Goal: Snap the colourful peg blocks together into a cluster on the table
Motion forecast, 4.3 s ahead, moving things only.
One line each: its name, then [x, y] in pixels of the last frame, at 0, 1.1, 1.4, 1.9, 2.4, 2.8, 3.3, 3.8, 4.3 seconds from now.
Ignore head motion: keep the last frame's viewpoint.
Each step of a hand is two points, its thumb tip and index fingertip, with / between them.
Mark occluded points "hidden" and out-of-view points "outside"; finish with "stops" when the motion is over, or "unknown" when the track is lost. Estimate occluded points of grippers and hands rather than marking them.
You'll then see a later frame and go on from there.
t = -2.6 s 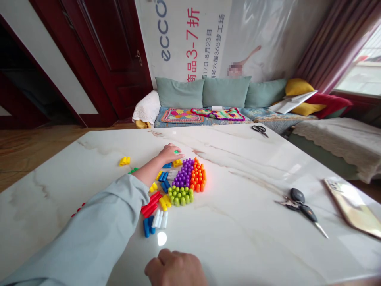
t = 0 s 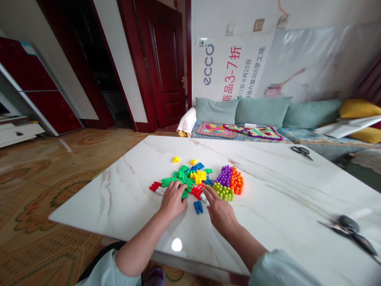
white peg block: [204, 198] [208, 202] [211, 207] [247, 200] [241, 202] [239, 196] [238, 195] hidden hidden
left hand: [182, 198]/[189, 188] [207, 204]/[209, 202] [212, 212]/[214, 212] [207, 217]/[212, 212] [207, 216]/[210, 214] [206, 216]/[210, 214] [206, 216]/[211, 214] [208, 196]/[213, 183] [205, 184]/[205, 184]
right hand: [212, 207]/[203, 190] [208, 201]/[208, 203] [218, 207]/[214, 206] [252, 200]/[250, 200] [249, 203]/[247, 204] [245, 197]/[243, 196] [242, 195]/[243, 195] [227, 204]/[226, 201] [230, 205]/[229, 202]

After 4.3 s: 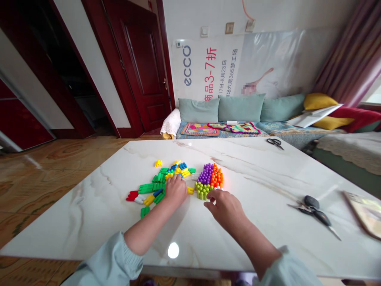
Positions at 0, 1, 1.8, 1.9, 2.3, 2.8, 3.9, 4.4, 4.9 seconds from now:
white peg block: hidden [183, 167] [211, 202] [224, 197] [223, 193] [221, 191] [221, 190] [220, 191] [217, 192]
left hand: [186, 185]/[187, 185] [181, 172]/[184, 169] [188, 221]/[196, 212] [190, 223]/[197, 216] [189, 225]/[196, 224] [191, 225]/[195, 227] [191, 225]/[195, 229] [184, 217]/[189, 218] [140, 202]/[150, 197]
right hand: [208, 203]/[208, 200] [209, 197]/[207, 190] [217, 205]/[214, 201] [226, 200]/[224, 197] [228, 198]/[225, 192] [222, 190]/[222, 188] [225, 191]/[222, 190] [213, 193]/[210, 192] [198, 207]/[197, 208]

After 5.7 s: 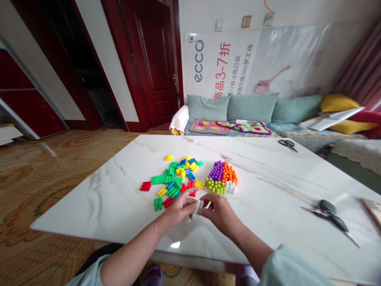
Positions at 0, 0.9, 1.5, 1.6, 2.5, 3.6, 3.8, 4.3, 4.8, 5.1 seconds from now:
white peg block: [197, 208] [234, 194] [232, 191] stops
green peg block: [162, 180] [162, 180] [162, 180] [162, 180] [162, 180] [165, 178] [162, 169] [198, 200] [206, 203] [205, 205]
green peg block: [155, 180] [155, 180] [155, 180] [155, 180] [155, 180] [158, 173] [158, 171] [188, 201] [183, 186] [184, 187]
left hand: [199, 204]/[199, 190] [201, 213]/[204, 206] [202, 214]/[205, 210] [202, 215]/[205, 210] [201, 214]/[206, 210] [161, 182]/[165, 173] [163, 172]/[164, 167] [200, 206]/[198, 200] [187, 185]/[185, 188] [188, 186]/[185, 190]
right hand: [200, 211]/[198, 205] [240, 197]/[238, 192] [233, 203]/[230, 197] [232, 203]/[230, 197] [217, 212]/[215, 207] [215, 214]/[213, 208] [214, 214]/[212, 208] [202, 206]/[198, 195] [207, 203]/[206, 200] [208, 210]/[206, 207]

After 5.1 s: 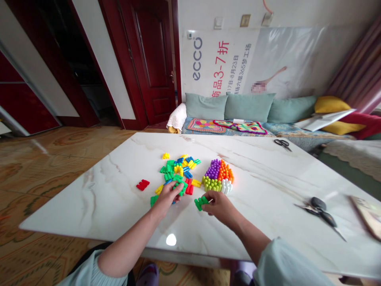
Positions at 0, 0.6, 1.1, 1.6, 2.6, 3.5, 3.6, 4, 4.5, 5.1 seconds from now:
green peg block: [201, 203] [206, 209] [246, 172] [237, 168] [232, 166] stops
green peg block: [180, 185] [191, 197] [190, 193] [190, 193] [190, 194] [237, 170] stops
left hand: [184, 184]/[182, 188] [196, 199]/[197, 192] [193, 194]/[194, 190] [193, 193]/[194, 191] [192, 197]/[191, 188] [192, 198]/[192, 182] [192, 198]/[192, 182] [192, 198]/[193, 185] [162, 185]/[165, 176] [158, 192]/[165, 184]
right hand: [204, 207]/[203, 205] [211, 210]/[205, 207] [248, 175]/[248, 173] [238, 170]/[237, 169] [195, 198]/[194, 192] [241, 174]/[239, 170] [240, 173]/[237, 169] [240, 169]/[238, 164] [204, 200]/[200, 197] [199, 212]/[195, 206]

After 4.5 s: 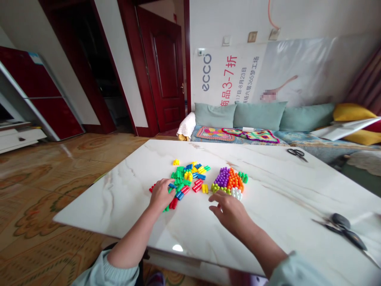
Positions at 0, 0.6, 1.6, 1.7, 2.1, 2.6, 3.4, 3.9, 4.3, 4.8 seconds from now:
green peg block: [166, 208] [168, 208] [186, 208] [194, 213] [209, 209] [252, 187] [245, 181] stops
red peg block: [173, 203] [173, 203] [177, 206] [185, 212] [178, 204] stops
left hand: [172, 190]/[176, 181] [169, 197]/[175, 189] [186, 210]/[192, 207] [193, 217]/[197, 217] [204, 218]/[205, 204] [205, 220]/[209, 207] [207, 220]/[209, 206] [206, 220]/[209, 207] stops
right hand: [213, 207]/[209, 203] [209, 218]/[205, 213] [198, 217]/[194, 203] [199, 217]/[195, 208] [216, 213]/[209, 205] [254, 190]/[252, 188] [250, 212]/[247, 203] [248, 220]/[248, 206] [253, 214]/[250, 203] [249, 192]/[243, 184]

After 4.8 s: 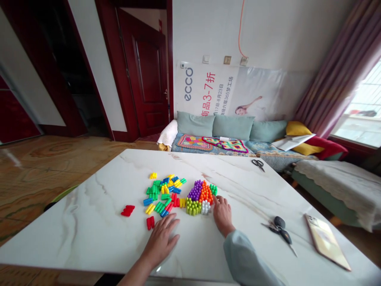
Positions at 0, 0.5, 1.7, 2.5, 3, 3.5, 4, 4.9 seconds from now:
green peg block: hidden hidden hidden hidden [195, 227] [200, 234] [199, 233] [217, 197]
left hand: [175, 235]/[180, 222] [177, 239]/[180, 225] [161, 198]/[159, 185] [155, 187]/[158, 184] [196, 232]/[200, 220] [185, 240]/[181, 221] stops
right hand: [217, 204]/[212, 195] [214, 225]/[215, 212] [213, 224]/[214, 213] [213, 223]/[214, 213] [214, 223]/[214, 212] [212, 222]/[211, 216] [200, 239]/[201, 229] [218, 198]/[218, 196]

